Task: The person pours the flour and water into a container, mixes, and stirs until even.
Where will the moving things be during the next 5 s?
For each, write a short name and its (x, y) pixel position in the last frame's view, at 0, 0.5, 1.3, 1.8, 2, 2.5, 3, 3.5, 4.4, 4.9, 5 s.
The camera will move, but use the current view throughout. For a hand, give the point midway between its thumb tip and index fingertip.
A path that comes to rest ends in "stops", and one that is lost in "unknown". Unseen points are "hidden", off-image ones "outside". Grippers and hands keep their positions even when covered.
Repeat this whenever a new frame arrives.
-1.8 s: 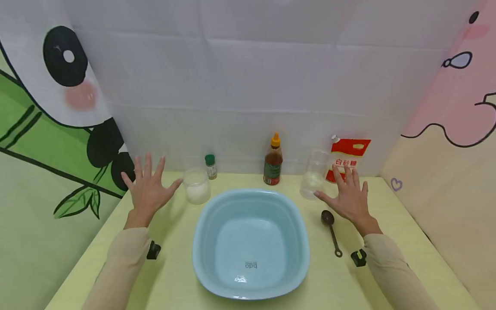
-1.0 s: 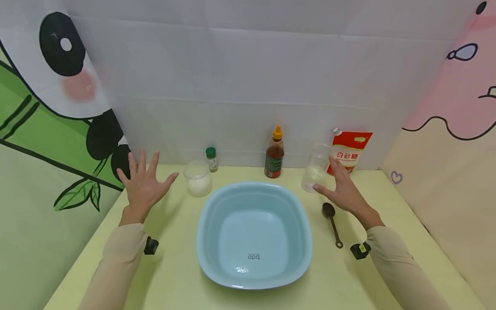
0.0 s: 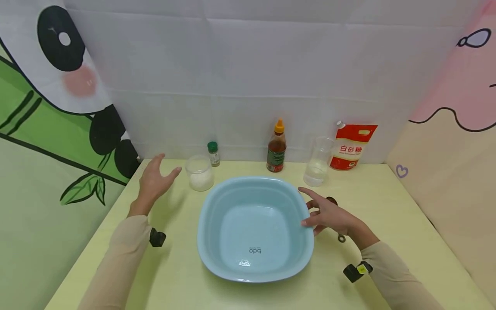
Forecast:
short clear cup of flour: (200, 173) (200, 173) (200, 173) (200, 173) (200, 173) (200, 172) (201, 172) (196, 164) (203, 149) (212, 153) (214, 154)
left hand: (165, 160) (180, 159) (188, 160) (192, 162) (193, 164) (193, 165) (194, 164) (188, 155) (197, 144) (209, 150) (211, 152)

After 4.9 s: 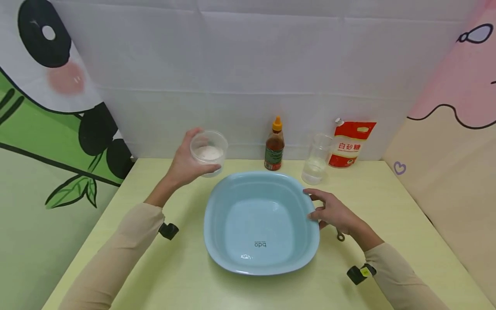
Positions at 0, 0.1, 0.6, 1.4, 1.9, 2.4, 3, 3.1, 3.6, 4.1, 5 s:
short clear cup of flour: (209, 152) (212, 153) (222, 165) (233, 174) (238, 174) (241, 175) (244, 176) (245, 176) (246, 176) (252, 175) (253, 175)
left hand: (205, 149) (208, 152) (218, 165) (229, 173) (236, 175) (240, 177) (246, 183) (247, 184) (249, 185) (255, 185) (255, 185)

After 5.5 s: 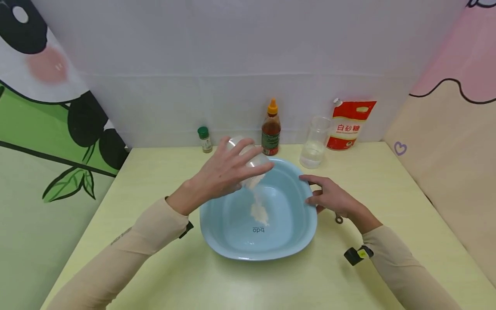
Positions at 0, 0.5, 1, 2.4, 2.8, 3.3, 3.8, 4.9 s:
short clear cup of flour: (249, 163) (249, 159) (247, 156) (245, 153) (241, 149) (236, 155) (215, 147) (185, 144)
left hand: (251, 175) (250, 172) (250, 169) (248, 166) (245, 162) (234, 154) (212, 141) (179, 137)

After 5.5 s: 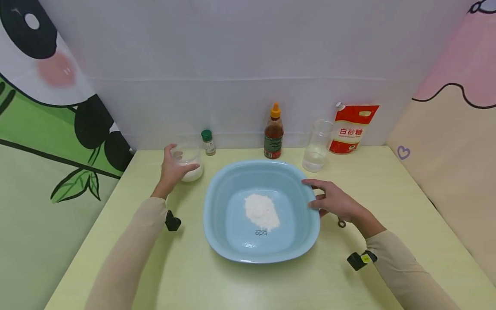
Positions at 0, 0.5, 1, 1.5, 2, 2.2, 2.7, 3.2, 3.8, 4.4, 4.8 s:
left hand: (180, 153) (176, 156) (173, 155) (158, 145) (188, 163) (202, 180) (213, 193) stops
right hand: (297, 193) (296, 193) (296, 193) (296, 193) (296, 193) (296, 193) (297, 193) (297, 193) (295, 192) (305, 167) (320, 137)

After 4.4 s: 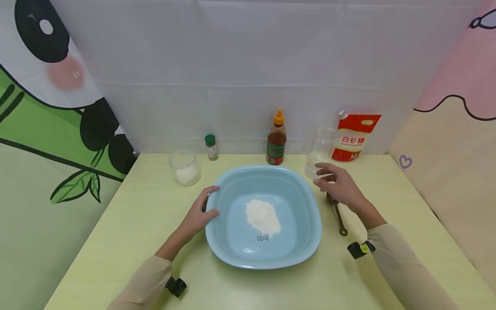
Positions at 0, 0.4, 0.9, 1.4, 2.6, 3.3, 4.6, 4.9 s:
tall clear water glass: (321, 152) (321, 152) (320, 153) (320, 153) (321, 149) (312, 167) (305, 185) (304, 185)
right hand: (307, 173) (323, 144) (320, 143) (317, 143) (313, 133) (295, 159) (283, 187) (283, 187)

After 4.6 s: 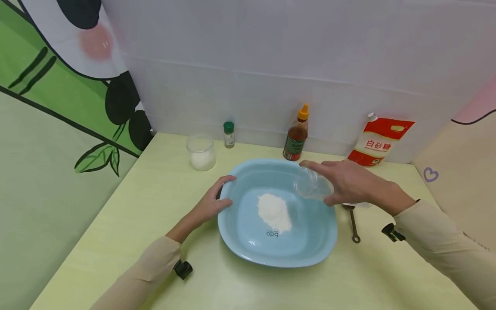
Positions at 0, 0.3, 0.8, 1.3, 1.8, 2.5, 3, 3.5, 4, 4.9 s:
tall clear water glass: (329, 185) (329, 185) (328, 184) (326, 181) (322, 177) (324, 183) (326, 186) (325, 180) (320, 177) (332, 169)
right hand: (304, 184) (305, 184) (303, 183) (300, 180) (297, 176) (299, 182) (300, 185) (302, 178) (295, 174) (308, 156)

